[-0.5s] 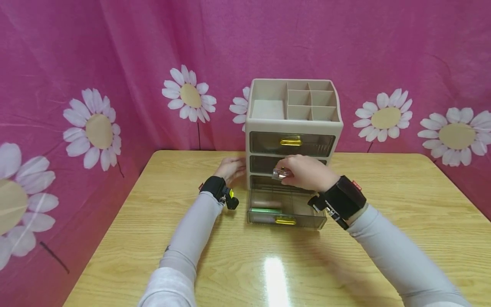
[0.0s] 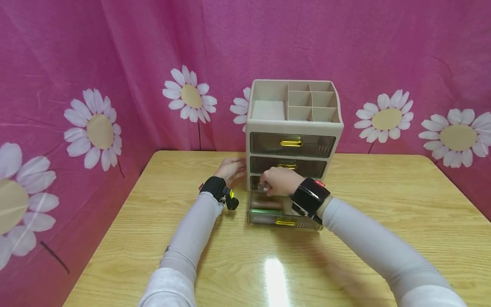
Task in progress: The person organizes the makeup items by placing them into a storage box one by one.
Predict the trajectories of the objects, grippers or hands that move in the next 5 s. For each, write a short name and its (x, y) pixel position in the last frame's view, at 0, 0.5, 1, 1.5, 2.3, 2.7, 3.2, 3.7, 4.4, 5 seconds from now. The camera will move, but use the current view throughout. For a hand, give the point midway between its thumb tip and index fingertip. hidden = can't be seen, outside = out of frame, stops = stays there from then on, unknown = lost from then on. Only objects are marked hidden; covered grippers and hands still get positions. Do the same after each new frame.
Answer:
silver lipstick tube: (265, 188) (263, 193) (260, 196) (260, 196) (265, 196) stops
translucent drawer with gold handle: (285, 211) (285, 211) (285, 211) (285, 211) (285, 211) (285, 211) (285, 211) (286, 209) (286, 208) (286, 194)
right hand: (269, 189) (266, 193) (265, 195) (265, 195) (263, 183) (272, 195) (283, 222) (288, 223) (289, 219) (283, 199)

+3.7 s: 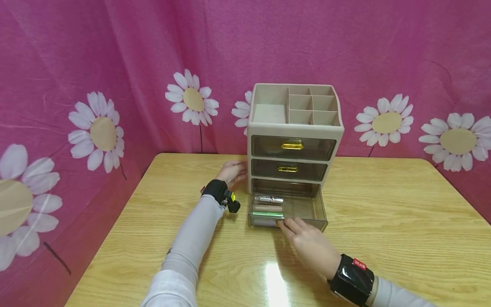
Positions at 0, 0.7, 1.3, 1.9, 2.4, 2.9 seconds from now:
translucent drawer with gold handle: (288, 211) (287, 211) (288, 196) (285, 188) stops
right hand: (289, 225) (290, 222) (284, 201) (284, 187) (284, 186) unknown

